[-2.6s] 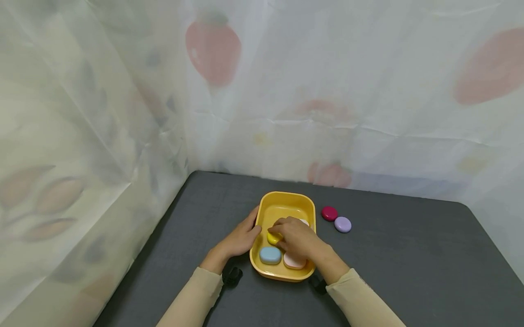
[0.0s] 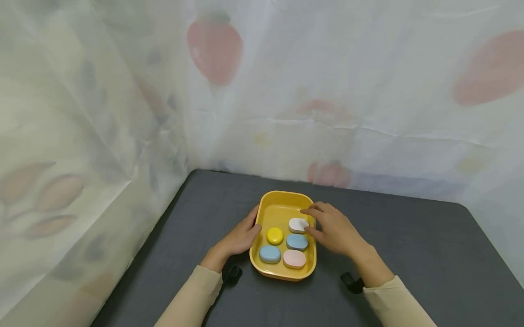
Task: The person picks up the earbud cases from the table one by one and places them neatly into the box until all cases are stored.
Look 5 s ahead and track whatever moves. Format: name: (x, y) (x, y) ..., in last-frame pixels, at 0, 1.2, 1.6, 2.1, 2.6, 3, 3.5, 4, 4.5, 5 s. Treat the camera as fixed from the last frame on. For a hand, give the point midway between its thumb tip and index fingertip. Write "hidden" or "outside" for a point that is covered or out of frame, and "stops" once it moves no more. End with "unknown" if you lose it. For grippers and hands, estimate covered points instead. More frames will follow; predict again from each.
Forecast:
round lavender earbud case: (342, 224) (342, 224) (341, 223) (342, 223) (342, 223) (341, 220) (336, 216) (331, 214) (326, 212) (321, 208)
right hand: (297, 222) (332, 219) (332, 222) (332, 223) (333, 223) (332, 221) (328, 216) (323, 214) (318, 211) (313, 209)

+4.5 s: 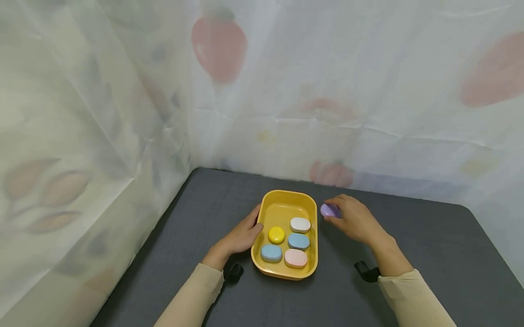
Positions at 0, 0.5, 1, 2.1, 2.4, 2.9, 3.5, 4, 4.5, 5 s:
round lavender earbud case: (329, 212) (324, 208) (317, 205) (301, 206) (299, 207) (298, 209) stops
right hand: (321, 211) (315, 208) (308, 205) (291, 210) (288, 210) (288, 210) stops

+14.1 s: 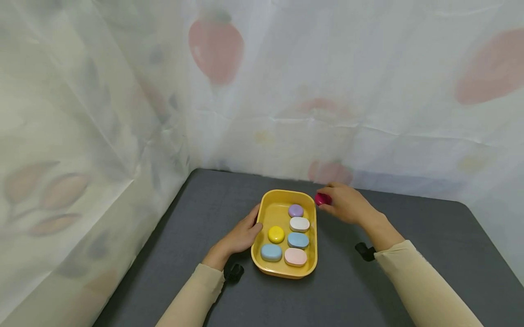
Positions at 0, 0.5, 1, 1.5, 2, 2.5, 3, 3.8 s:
round crimson earbud case: (323, 200) (315, 199) (307, 201) (299, 206) (293, 209) (289, 212) (286, 215) (283, 218)
right hand: (314, 202) (306, 202) (299, 204) (290, 208) (284, 212) (280, 216) (277, 218) (273, 220)

